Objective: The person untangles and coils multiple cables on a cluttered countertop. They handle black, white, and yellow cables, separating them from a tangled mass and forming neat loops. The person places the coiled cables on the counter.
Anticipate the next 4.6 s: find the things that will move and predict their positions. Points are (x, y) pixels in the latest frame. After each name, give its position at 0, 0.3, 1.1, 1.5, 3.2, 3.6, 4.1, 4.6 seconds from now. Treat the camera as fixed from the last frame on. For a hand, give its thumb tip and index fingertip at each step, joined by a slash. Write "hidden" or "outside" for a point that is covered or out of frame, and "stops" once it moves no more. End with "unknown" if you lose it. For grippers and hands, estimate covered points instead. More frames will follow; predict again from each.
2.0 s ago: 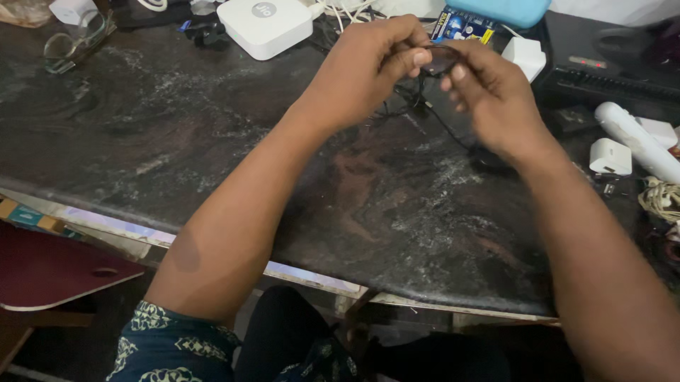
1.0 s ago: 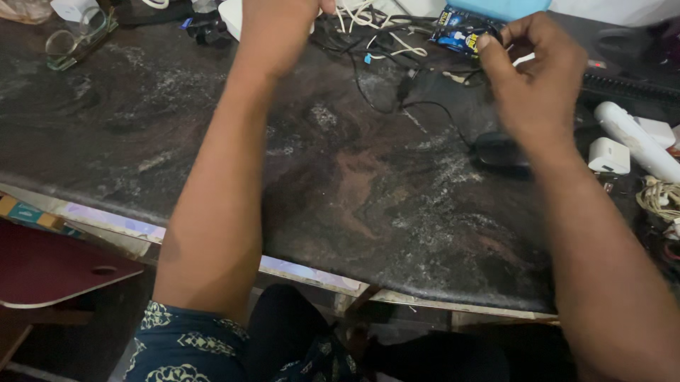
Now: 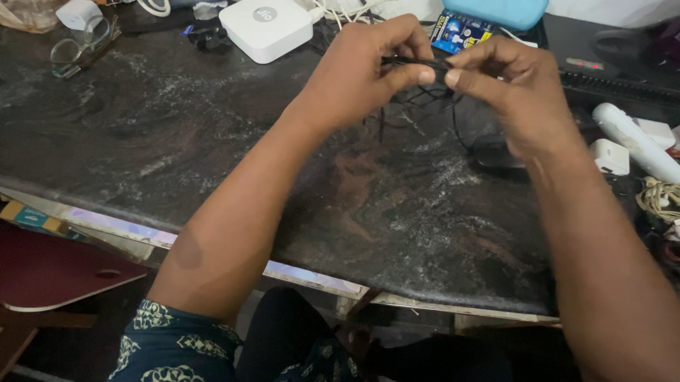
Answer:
thin black USB cable: (433, 74) (420, 49) (392, 58) (422, 69) (510, 56) (418, 73) (415, 60) outside
left hand: (428, 78)/(423, 56) (391, 54)/(402, 35) (309, 46)/(308, 34) (419, 117)/(419, 38) outside (391, 72)/(405, 24) (399, 51)/(403, 54) outside
right hand: (450, 78)/(452, 65) (504, 40)/(526, 33) (565, 11)/(552, 25) (473, 48)/(483, 37) (602, 27)/(621, 15) (483, 57)/(496, 54) (531, 26)/(542, 26) (650, 31)/(645, 32)

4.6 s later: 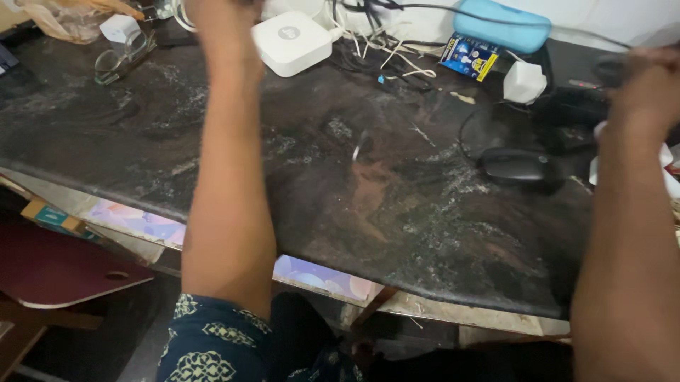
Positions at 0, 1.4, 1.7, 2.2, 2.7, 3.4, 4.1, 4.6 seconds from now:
thin black USB cable: (388, 8) (431, 92) (437, 82) (407, 73) (396, 46) (414, 96) (429, 95) (379, 63)
left hand: outside (377, 23)/(377, 22) (441, 101)/(456, 59) (373, 47)/(385, 32) outside (411, 45)/(419, 56) (427, 99)/(416, 88) (313, 34)/(313, 31)
right hand: (648, 59)/(644, 60) (460, 86)/(468, 89) (437, 105)/(450, 95) (492, 65)/(485, 73) (527, 71)/(534, 78) (422, 117)/(412, 114) (434, 102)/(434, 91) (445, 83)/(450, 77)

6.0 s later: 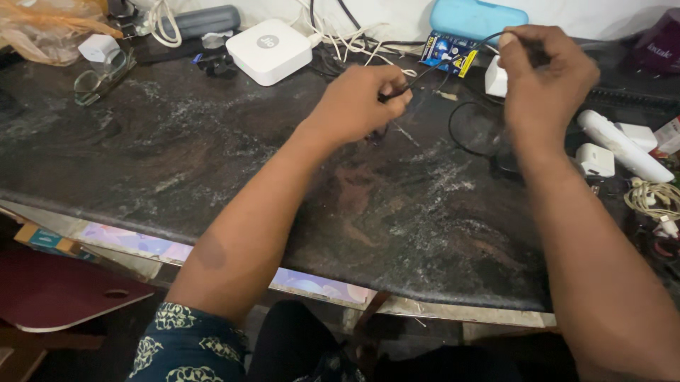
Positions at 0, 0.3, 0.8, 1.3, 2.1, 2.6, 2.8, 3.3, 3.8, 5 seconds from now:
thin black USB cable: (404, 90) (383, 92) (397, 102) (395, 89) (394, 61) (393, 91) (401, 107) (415, 105) (407, 142) (401, 89)
left hand: (409, 98)/(400, 86) (396, 99)/(386, 91) (409, 124)/(400, 96) (382, 97)/(390, 57) (372, 41)/(381, 38) (379, 57)/(376, 70) (400, 79)/(401, 91) (416, 104)/(403, 98) (398, 117)/(412, 99) (371, 63)/(373, 64)
right hand: (508, 45)/(511, 36) (526, 49)/(526, 42) (416, 109)/(415, 91) (426, 99)/(425, 88) (485, 49)/(487, 58) (478, 52)/(484, 65) (469, 55)/(472, 60) (482, 43)/(475, 53) (449, 70)/(443, 74) (455, 80)/(453, 77)

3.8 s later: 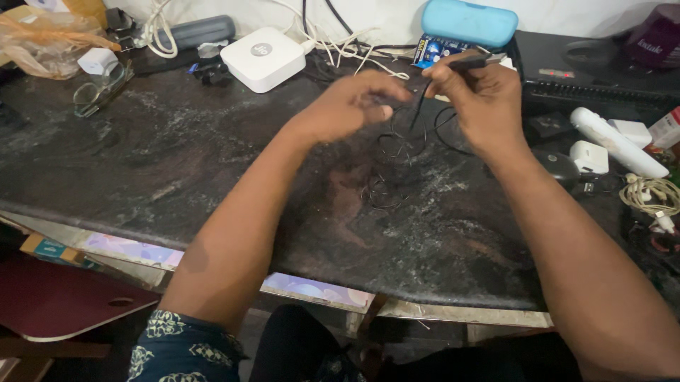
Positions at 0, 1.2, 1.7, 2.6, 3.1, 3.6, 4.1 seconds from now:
thin black USB cable: (398, 143) (391, 91) (302, 85) (369, 111) (435, 121) (459, 130) (591, 141)
left hand: (389, 118)/(402, 100) (361, 66)/(363, 66) (284, 73)/(284, 82) (377, 117)/(375, 111) (430, 125)/(423, 115) (465, 115)/(467, 105) (588, 123)/(584, 138)
right hand: (436, 71)/(431, 75) (443, 80)/(441, 77) (572, 15)/(576, 14) (555, 21)/(553, 24) (409, 128)/(407, 83) (501, 84)/(511, 82) (648, 174)/(668, 160)

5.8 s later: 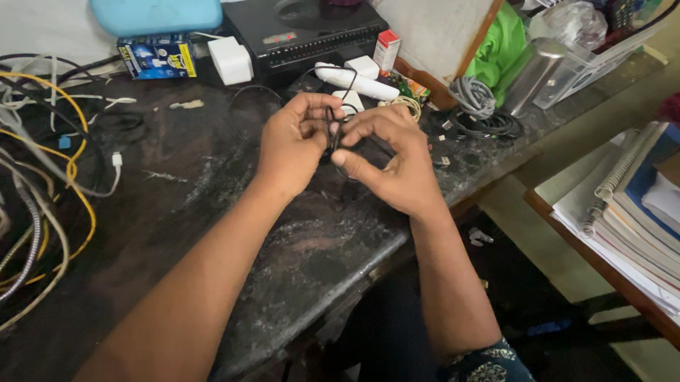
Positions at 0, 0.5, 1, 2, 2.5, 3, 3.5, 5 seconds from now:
thin black USB cable: (335, 133) (347, 128) (316, 103) (120, 139) outside outside outside outside
black computer mouse: (308, 147) (308, 147) (308, 147) (282, 148) (145, 216) stops
left hand: (329, 129)/(337, 104) (290, 126)/(304, 100) (143, 90)/(120, 50) outside outside outside outside outside
right hand: (345, 157)/(355, 143) (375, 116)/(380, 113) (425, 100)/(426, 102) (271, 140)/(276, 124) (75, 180)/(94, 163) outside (43, 31)/(61, 39) (16, 86)/(3, 84)

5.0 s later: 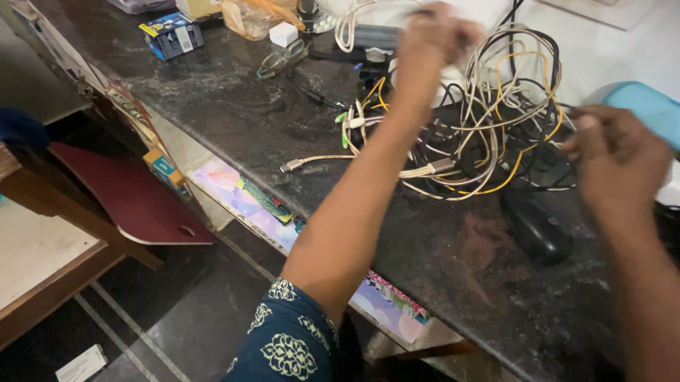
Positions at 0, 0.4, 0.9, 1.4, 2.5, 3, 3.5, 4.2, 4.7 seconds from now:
thin black USB cable: (531, 106) (570, 124) (574, 113) (539, 102) (539, 91) (566, 153) (518, 91) (643, 124) outside
left hand: (454, 16)/(466, 33) (440, 41)/(462, 18) (542, 111)/(544, 136) outside/(390, 7) (362, 10)/(378, 21) (561, 155)/(545, 145) (345, 18)/(363, 21) (525, 170)/(526, 127) (531, 125)/(488, 124)
right hand: (585, 124)/(579, 118) (633, 136)/(655, 95) (624, 131)/(618, 126) (679, 127)/outside (650, 150)/(647, 157) (556, 159)/(570, 158) (652, 148)/(658, 177) outside outside

